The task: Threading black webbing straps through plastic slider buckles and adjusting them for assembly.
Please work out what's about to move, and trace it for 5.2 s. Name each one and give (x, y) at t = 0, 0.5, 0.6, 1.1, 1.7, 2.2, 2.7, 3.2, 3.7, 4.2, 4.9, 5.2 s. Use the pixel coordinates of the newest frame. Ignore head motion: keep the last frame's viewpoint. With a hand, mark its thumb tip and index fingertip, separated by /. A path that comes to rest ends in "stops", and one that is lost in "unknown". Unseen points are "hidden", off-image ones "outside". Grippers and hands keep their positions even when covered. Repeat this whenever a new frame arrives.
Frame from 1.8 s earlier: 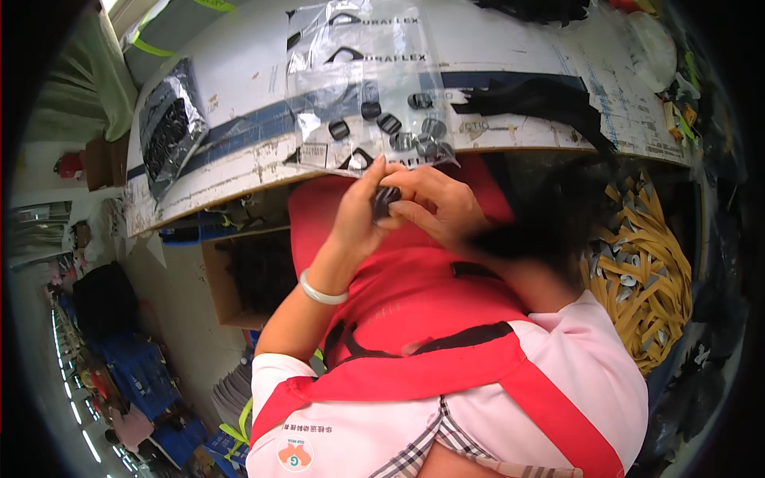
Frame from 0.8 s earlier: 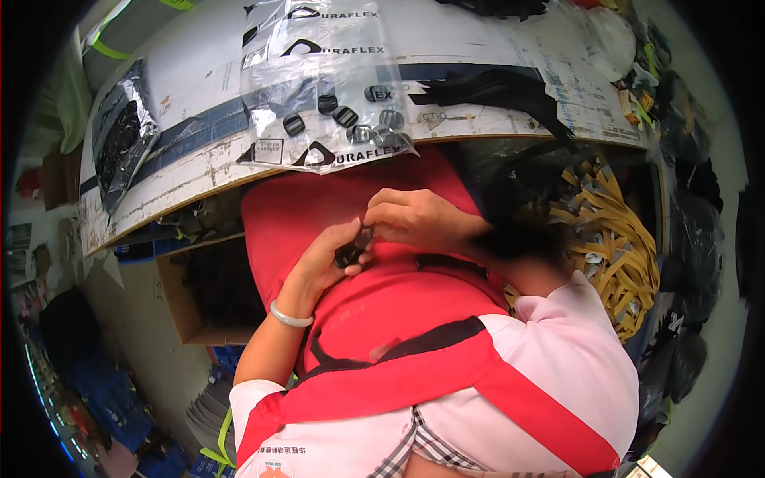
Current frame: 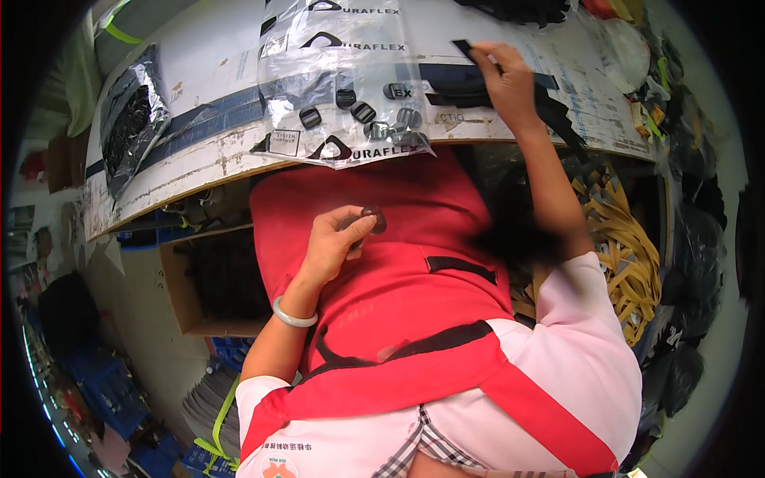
handful of black plastic slider buckles: (356, 243) (335, 222) (335, 227) (334, 229) (321, 232) (321, 232) (330, 244) (321, 231) (295, 260) (289, 287) (335, 261) (328, 255)
black plastic slider buckle: (373, 220) (361, 201) (358, 203) (354, 199) (345, 202) (344, 208) (351, 206) (348, 212) (330, 248) hidden hidden hidden
black webbing strap: (469, 53) (395, 229) (394, 230) (386, 225) (380, 231) (380, 230) (377, 233) (363, 229) (329, 234) hidden hidden hidden
left hand: (370, 218)/(373, 219) (359, 213)/(357, 207) (358, 215)/(354, 208) (353, 214)/(349, 205) (342, 217)/(338, 209) (342, 222)/(338, 215) (340, 218)/(342, 210) (342, 216)/(343, 209) (312, 254)/(314, 247) (302, 284)/(283, 241) (341, 229)/(348, 236) (330, 217)/(344, 223)
right hand: (477, 57)/(476, 50) (382, 211)/(385, 221) (378, 208)/(381, 219) (373, 194)/(366, 201) (362, 205)/(357, 199) (362, 208)/(363, 215) (361, 202)/(351, 206) (363, 221)/(364, 207) (345, 215)/(347, 222) (305, 272)/(293, 264) (374, 192)/(377, 188) (445, 103)/(441, 95)

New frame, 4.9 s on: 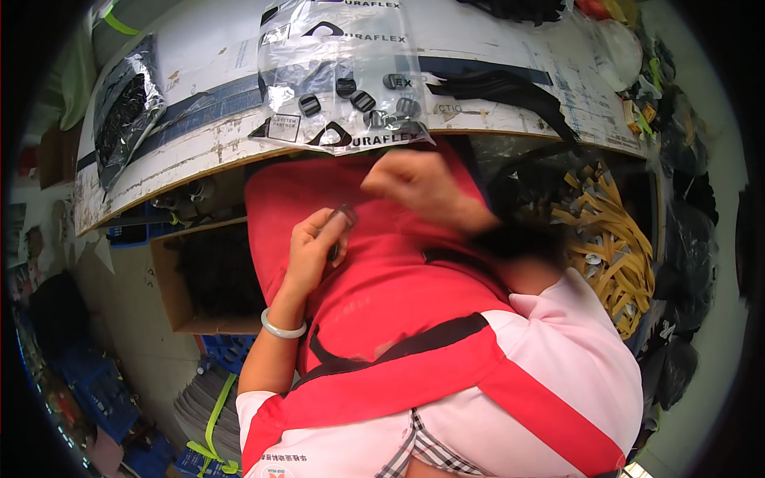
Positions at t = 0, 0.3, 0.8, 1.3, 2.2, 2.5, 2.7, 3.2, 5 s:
handful of black plastic slider buckles: (333, 249) (326, 242) (326, 239) (326, 235) (330, 236) (329, 236) (332, 238) (319, 242) (321, 271)
black plastic slider buckle: (344, 216) (341, 208) (343, 196) (348, 203) (348, 200) (345, 204) (344, 204) (337, 206) hidden
black webbing strap: hidden (482, 178) (380, 234) (387, 234) (373, 225) (373, 226) (373, 227) (349, 220) hidden
left hand: (340, 216)/(347, 224) (329, 204)/(344, 211) (343, 215)/(354, 214) (352, 219)/(349, 207) (344, 217)/(344, 203) (348, 220)/(348, 211) (348, 221)/(348, 212) (323, 206)/(338, 212) (326, 232)/(345, 240)
right hand: (376, 179)/(378, 175) (446, 95)/(443, 87) (368, 209)/(365, 211) (364, 202)/(367, 214) (359, 195)/(359, 185) (360, 193)/(356, 185) (358, 194)/(351, 190) (354, 215)/(349, 209) (344, 230)/(332, 227)

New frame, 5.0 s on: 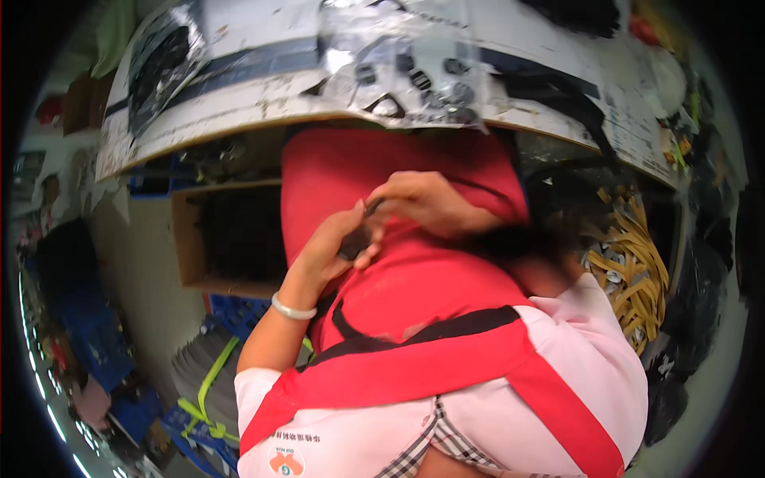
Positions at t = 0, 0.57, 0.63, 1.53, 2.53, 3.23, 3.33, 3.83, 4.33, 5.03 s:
handful of black plastic slider buckles: (353, 244) (368, 225) (367, 226) (367, 226) hidden hidden hidden hidden (355, 210) (356, 208)
black plastic slider buckle: (372, 209) (389, 203) (389, 204) (388, 202) (411, 195) (399, 218) (400, 213) (379, 176) (383, 175) (383, 170)
black webbing strap: hidden hidden hidden (494, 78) (384, 167) (392, 194) (385, 187) (414, 218) (418, 211) (399, 190)
black webbing strap: hidden hidden hidden hidden (491, 119) (393, 167) stops
left hand: (364, 205)/(381, 216) (378, 194)/(384, 209) (378, 195)/(384, 210) (380, 196)/(386, 208) (403, 205)/(410, 198) (391, 224)/(403, 222) (391, 221)/(402, 216) (377, 188)/(383, 178) (381, 190)/(375, 176) (378, 179)/(386, 173)
right hand: (384, 205)/(371, 201) (501, 70)/(499, 64) (500, 66)/(498, 61) (489, 81)/(486, 68) (396, 167)/(397, 173) (404, 180)/(398, 194) (398, 191)/(390, 190) (401, 191)/(402, 204) (401, 177)/(397, 190) (412, 192)/(409, 188)

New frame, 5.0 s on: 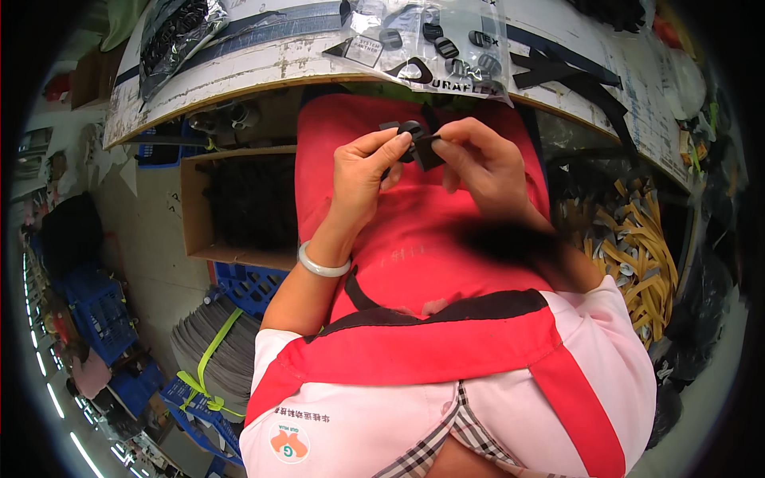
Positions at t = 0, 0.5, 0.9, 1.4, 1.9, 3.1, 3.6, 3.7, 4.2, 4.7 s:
handful of black plastic slider buckles: (379, 168) (380, 166) (368, 189) (372, 182) (354, 189) hidden hidden hidden hidden hidden
black plastic slider buckle: (410, 131) (421, 151) hidden hidden hidden hidden hidden hidden hidden hidden
black webbing strap: (427, 152) (425, 166) (393, 131) hidden hidden hidden hidden hidden hidden hidden
black plastic slider buckle: hidden hidden hidden hidden hidden (389, 158) (397, 155) (398, 153) (391, 134) (395, 138)
black webbing strap: (428, 114) (428, 114) (419, 121) (412, 127) (408, 131) (405, 170) (391, 132) (392, 131) (405, 146) (403, 152)
left hand: (405, 140)/(412, 135) (414, 157)/(416, 145) (380, 158)/(387, 145) (393, 173)/(401, 173) (363, 167)/(369, 146) (392, 167)/(393, 153) (391, 163)/(394, 150) (392, 164)/(395, 149) (384, 143)/(392, 138) (387, 151)/(391, 140)
right hand: (441, 153)/(438, 148) (438, 139)/(432, 149) (396, 103)/(398, 110) (371, 160)/(381, 163) (407, 125)/(406, 131) (403, 157)/(403, 166) (401, 146)/(400, 134) (400, 147)/(398, 138) (414, 143)/(408, 135) (412, 133)/(409, 134)

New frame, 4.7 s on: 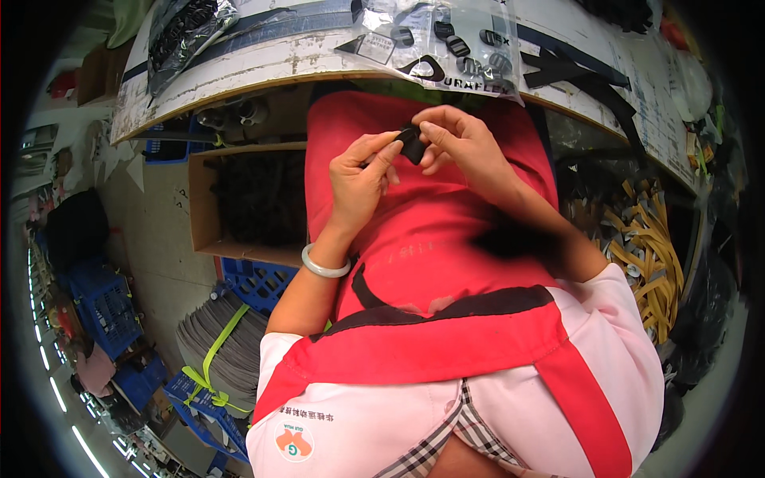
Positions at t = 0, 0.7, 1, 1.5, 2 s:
black plastic slider buckle: hidden (217, 240) (348, 160) (397, 152) (400, 154)
black webbing strap: (543, 78) (538, 79) (556, 141) (457, 163) (441, 171)
left hand: (398, 149)/(402, 137) (206, 226)/(208, 215) (345, 176)/(349, 145) (381, 144)/(396, 146) (383, 143)/(400, 148)
right hand: (423, 130)/(420, 131) (537, 93)/(539, 75) (552, 90)/(551, 81) (455, 148)/(451, 138) (423, 154)/(422, 157)

